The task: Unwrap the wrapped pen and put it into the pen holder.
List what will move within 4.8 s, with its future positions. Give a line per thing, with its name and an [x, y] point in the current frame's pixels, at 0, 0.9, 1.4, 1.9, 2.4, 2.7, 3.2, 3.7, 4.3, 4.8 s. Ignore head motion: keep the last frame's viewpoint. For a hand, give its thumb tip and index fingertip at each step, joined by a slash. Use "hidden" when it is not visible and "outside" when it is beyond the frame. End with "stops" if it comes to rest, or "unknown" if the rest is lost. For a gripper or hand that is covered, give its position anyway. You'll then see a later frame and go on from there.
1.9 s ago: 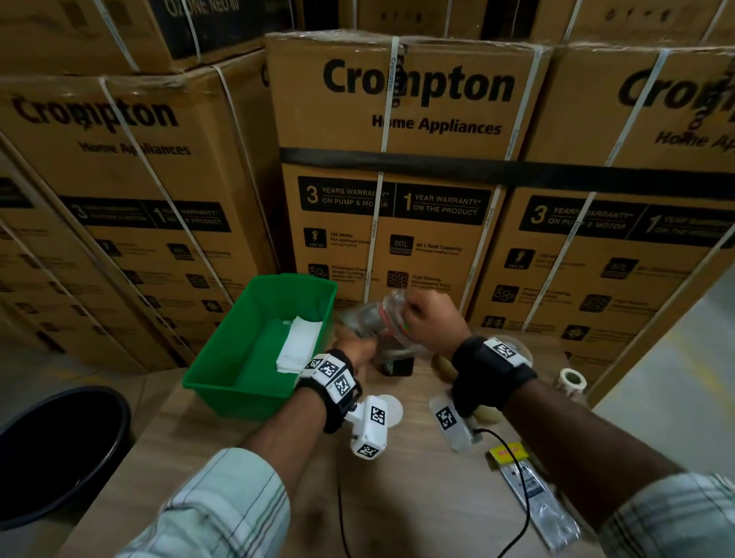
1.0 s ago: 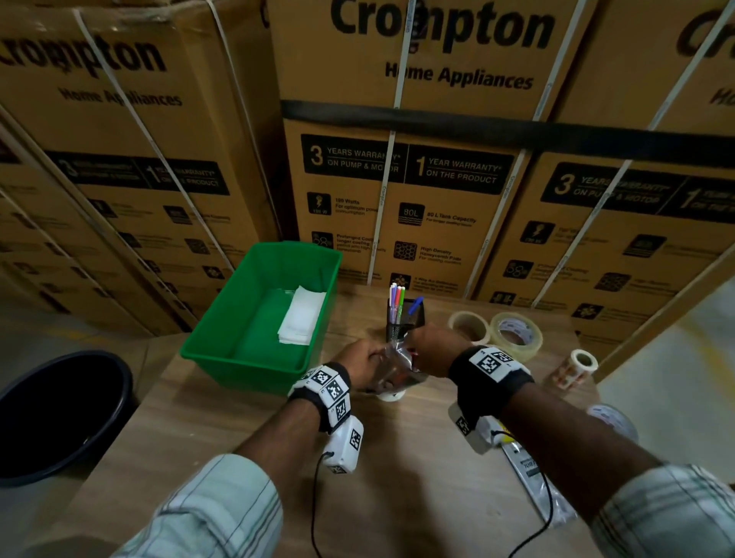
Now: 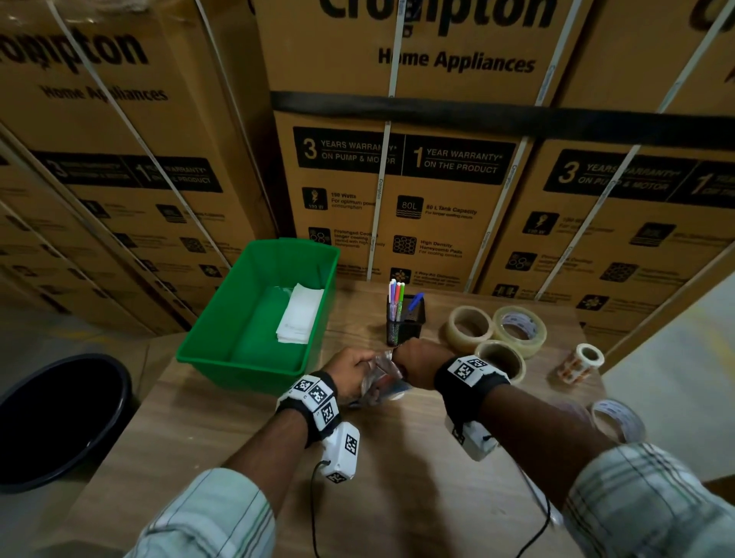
shiny printed plastic pen packet: [380, 380] [374, 352] [370, 354] [370, 355] [373, 360] [368, 371] [365, 380] [369, 372] [380, 354] [387, 329]
orange pen: hidden [433, 265] [420, 298] stops
left hand: [365, 364]/[386, 367] [358, 340]/[370, 345] [353, 343]/[366, 341] [353, 341]/[367, 340] [357, 348]/[373, 351] [355, 360]/[373, 361] [352, 370]/[367, 368] [362, 348]/[377, 349] [368, 328]/[384, 329] [374, 308]/[390, 309]
right hand: [402, 367]/[403, 367] [451, 257]/[450, 259] [433, 294]/[437, 290] [429, 294]/[423, 294] [400, 336]/[401, 336] [390, 358]/[390, 354] [381, 377]/[382, 371] [391, 359]/[393, 349] [413, 325]/[410, 326] [421, 306]/[414, 308]

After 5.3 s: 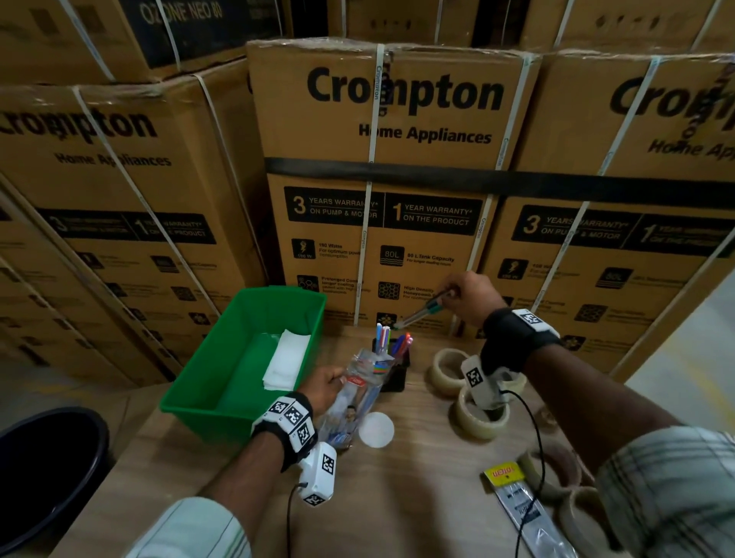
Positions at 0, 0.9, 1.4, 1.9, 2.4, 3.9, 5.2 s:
shiny printed plastic pen packet: [356, 397] [351, 396] [363, 397] [360, 383] [360, 380] [340, 395] [377, 353]
teal-capped pen: [420, 312] [393, 344] hidden hidden hidden hidden hidden
left hand: [343, 378]/[354, 385] [339, 379]/[353, 378] [351, 372]/[367, 377] [351, 356]/[358, 367] [354, 352]/[364, 358] [325, 374]/[337, 377] [377, 327]/[383, 334]
right hand: [444, 296]/[441, 293] [403, 340]/[389, 345] [395, 373]/[394, 370] [382, 385]/[375, 381] [379, 385]/[368, 376] [423, 343]/[424, 340] [392, 365]/[385, 353]

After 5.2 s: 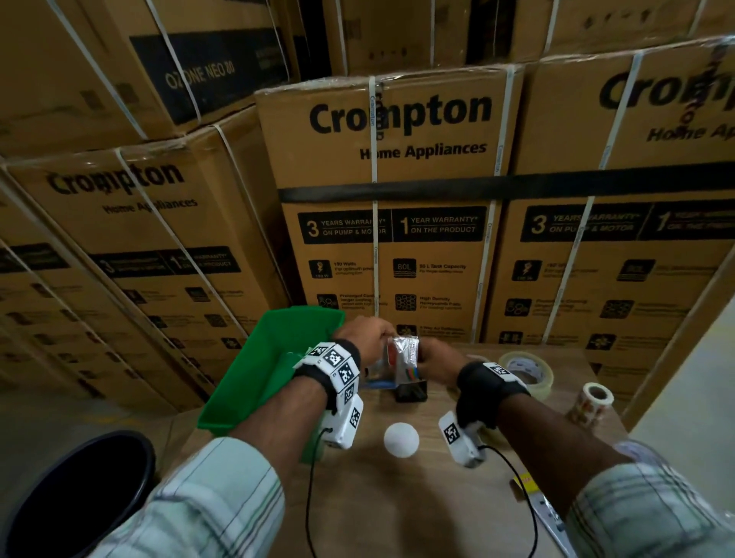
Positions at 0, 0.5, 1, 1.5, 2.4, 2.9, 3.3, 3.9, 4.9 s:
shiny printed plastic pen packet: [392, 361] [385, 367] [375, 369] [370, 373] [370, 325] [376, 311] [371, 311] [358, 320] [344, 334]
small bunch of coloured pens: hidden hidden hidden hidden hidden hidden [395, 360] [397, 365] [414, 357]
left hand: [388, 336]/[396, 342] [382, 341]/[390, 343] [370, 339]/[381, 342] [368, 338]/[378, 342] [347, 324]/[365, 340] [368, 330]/[373, 328] [366, 336]/[366, 337] [352, 337]/[356, 337] [339, 350]/[345, 352]
right hand: [406, 372]/[400, 362] [402, 383]/[394, 379] [382, 389]/[380, 394] [376, 389]/[369, 388] [394, 350]/[385, 346] [410, 359]/[397, 351] [396, 352]/[389, 352] [405, 342]/[396, 344] [441, 350]/[440, 352]

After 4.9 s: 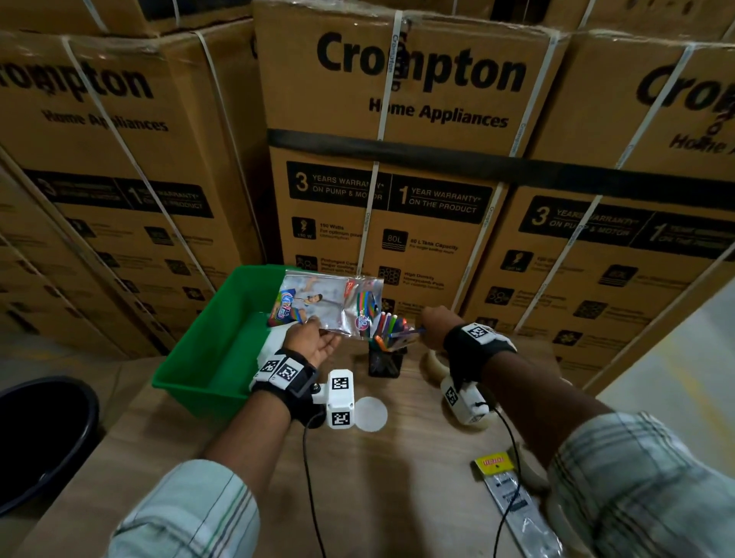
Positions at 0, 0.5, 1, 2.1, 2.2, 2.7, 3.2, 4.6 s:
shiny printed plastic pen packet: [327, 304] [328, 303] [327, 300] [331, 303] [333, 297] [359, 258] [340, 273] [310, 309]
left hand: [320, 320]/[326, 322] [321, 318]/[322, 321] [321, 316]/[320, 314] [321, 318]/[325, 320] [323, 311]/[327, 314] [345, 280]/[344, 280] [327, 283]/[322, 283] [301, 323]/[302, 315]
right hand: [427, 332]/[423, 334] [418, 328]/[414, 327] [418, 325]/[414, 324] [405, 316]/[404, 313] [399, 310]/[394, 312] [382, 316]/[374, 307] [380, 312]/[387, 290] [432, 307]/[433, 310]

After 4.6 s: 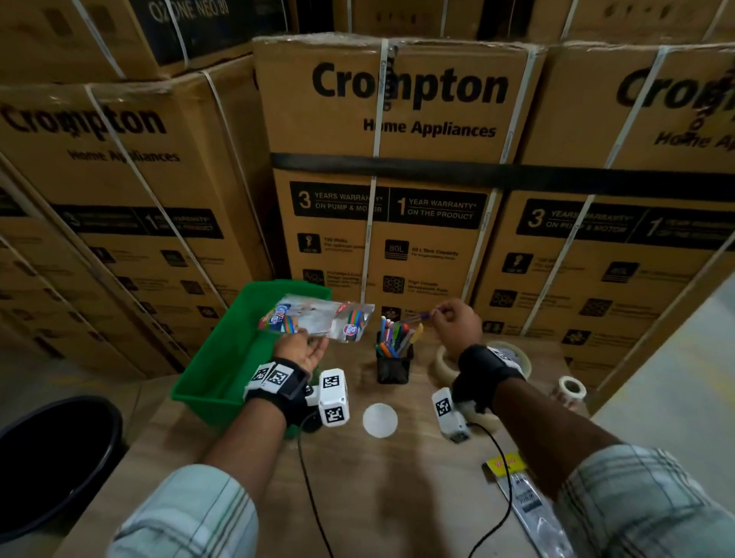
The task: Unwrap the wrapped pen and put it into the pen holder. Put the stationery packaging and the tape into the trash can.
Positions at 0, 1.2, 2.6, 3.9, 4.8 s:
shiny printed plastic pen packet: [317, 319] [361, 367] [462, 533] outside outside
clear wrapper with yellow header: [526, 504] [526, 504] [516, 487] [214, 532] [5, 450]
left hand: [309, 332]/[310, 326] [343, 392]/[347, 392] [449, 546]/[451, 527] outside outside
right hand: [433, 312]/[435, 314] [410, 376]/[415, 379] [534, 534]/[527, 502] outside [0, 462]/[6, 456]

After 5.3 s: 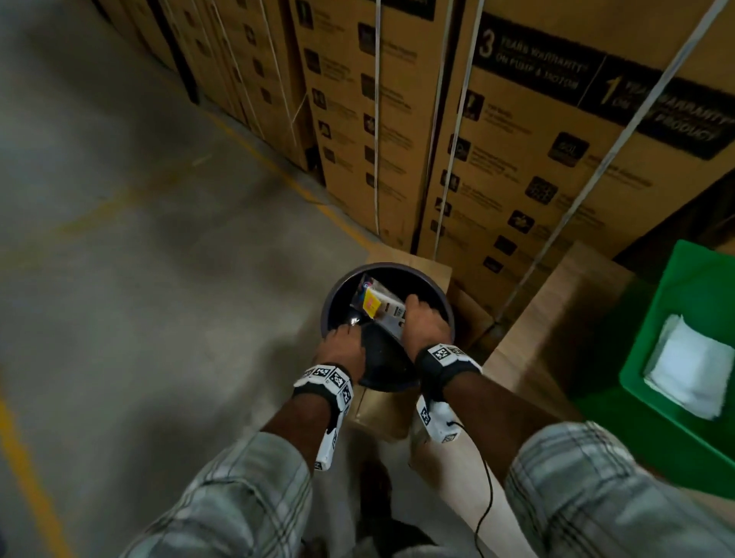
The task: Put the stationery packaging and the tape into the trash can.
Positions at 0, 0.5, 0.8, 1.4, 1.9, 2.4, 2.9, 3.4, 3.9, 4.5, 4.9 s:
shiny printed plastic pen packet: [370, 305] [385, 322] stops
clear wrapper with yellow header: [385, 312] [379, 358] [379, 358] [379, 358] hidden hidden hidden hidden hidden hidden hidden
used tape roll with pink-printed core: outside outside outside outside outside outside outside outside outside [384, 402] [364, 349]
used tape roll with brown core: outside outside outside outside outside outside outside outside outside [458, 409] [411, 346]
left hand: [362, 348]/[357, 327] [359, 359]/[360, 337] [371, 409]/[374, 383] outside outside outside outside outside outside [382, 445]/[385, 436] [358, 360]/[365, 351]
right hand: [407, 322]/[410, 304] [403, 361]/[411, 342] [422, 433]/[425, 393] outside outside outside outside outside outside [475, 452]/[464, 414] [421, 355]/[412, 334]

